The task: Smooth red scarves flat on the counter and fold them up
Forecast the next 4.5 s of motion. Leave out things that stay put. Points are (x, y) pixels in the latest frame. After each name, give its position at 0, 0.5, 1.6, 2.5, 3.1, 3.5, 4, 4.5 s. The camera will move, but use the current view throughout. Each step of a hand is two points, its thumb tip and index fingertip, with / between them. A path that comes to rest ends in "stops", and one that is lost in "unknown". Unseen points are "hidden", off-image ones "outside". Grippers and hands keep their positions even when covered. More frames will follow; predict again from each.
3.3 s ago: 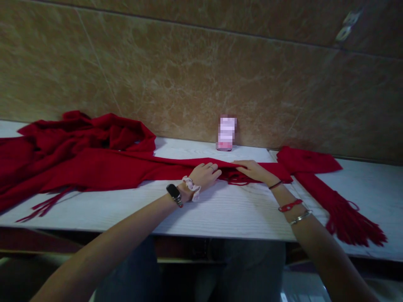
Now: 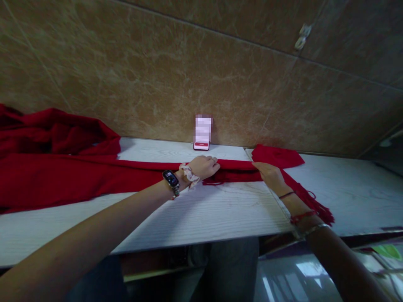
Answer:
left hand: (215, 168)/(214, 169) (215, 171)/(214, 173) (222, 182)/(229, 173) (220, 180)/(224, 171) (220, 182)/(222, 171) (245, 195)/(254, 196) (259, 230)/(276, 233) (251, 228)/(275, 229)
right hand: (259, 169)/(249, 166) (263, 172)/(251, 165) (249, 165)/(244, 157) (227, 165)/(222, 160) (219, 158)/(215, 153) (219, 160)/(214, 158) stops

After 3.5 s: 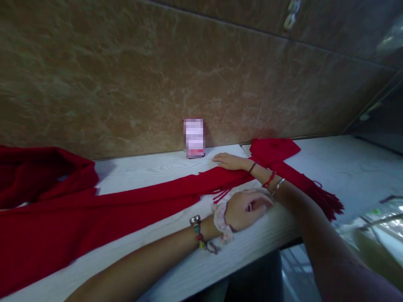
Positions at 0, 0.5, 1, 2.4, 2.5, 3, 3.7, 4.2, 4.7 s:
left hand: (261, 207)/(270, 206) (285, 245)/(303, 245) (276, 244)/(302, 241) (261, 223)/(277, 234) (248, 205)/(258, 209) (229, 188)/(231, 174) (214, 186)/(212, 173) (187, 197)/(185, 190) (196, 185)/(199, 183)
right hand: (219, 165)/(212, 163) (219, 166)/(212, 163) (220, 166)/(212, 163) (220, 166)/(213, 163) (220, 165)/(213, 163) (227, 168)/(223, 162) (228, 175)/(220, 167) (246, 162)/(239, 155) (226, 185)/(219, 175)

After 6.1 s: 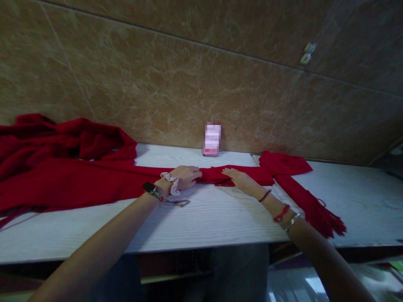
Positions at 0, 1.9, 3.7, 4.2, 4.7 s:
right hand: (232, 177)/(220, 173) (203, 172)/(199, 166) (202, 184)/(196, 183) (202, 180)/(194, 178) (203, 186)/(194, 185)

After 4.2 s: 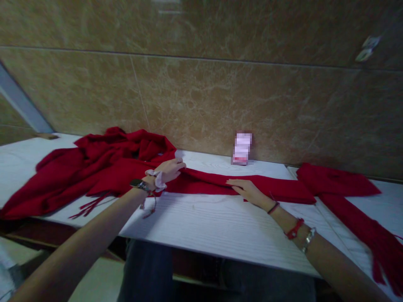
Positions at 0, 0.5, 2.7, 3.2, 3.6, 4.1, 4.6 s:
left hand: (178, 170)/(183, 169) (179, 187)/(187, 181) (157, 179)/(163, 175) (170, 185)/(175, 184) unknown
right hand: (232, 186)/(224, 183) (233, 193)/(223, 190) (236, 188)/(226, 187) (237, 193)/(225, 191) (238, 192)/(223, 190) (240, 192)/(222, 190) (226, 196)/(219, 184)

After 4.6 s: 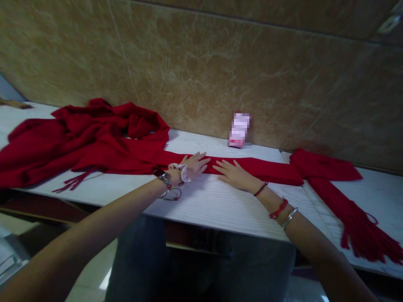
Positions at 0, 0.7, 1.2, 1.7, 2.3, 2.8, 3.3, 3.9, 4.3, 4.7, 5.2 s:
left hand: (203, 167)/(207, 161) (208, 167)/(210, 159) (207, 166)/(209, 158) (212, 166)/(215, 159) (215, 168)/(218, 160) (242, 169)/(244, 160) (239, 169)/(240, 160) (236, 167)/(236, 157) unknown
right hand: (218, 177)/(213, 166) (235, 173)/(232, 166) (227, 169)/(226, 158) (231, 165)/(229, 154) (272, 165)/(270, 159) (258, 165)/(254, 158) (263, 160)/(261, 151) (273, 162)/(271, 151) (261, 170)/(260, 163) (257, 164)/(259, 154) (231, 181)/(230, 168)

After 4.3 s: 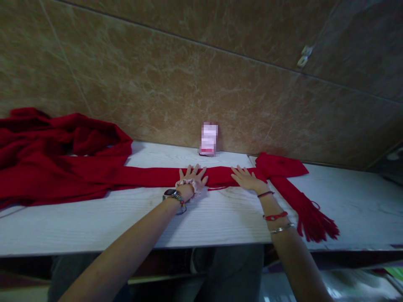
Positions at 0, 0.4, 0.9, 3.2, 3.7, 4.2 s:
right hand: (232, 177)/(231, 169) (227, 171)/(228, 161) (203, 192)/(202, 178) (170, 184)/(159, 184) (171, 179)/(168, 180) (172, 182)/(168, 182)

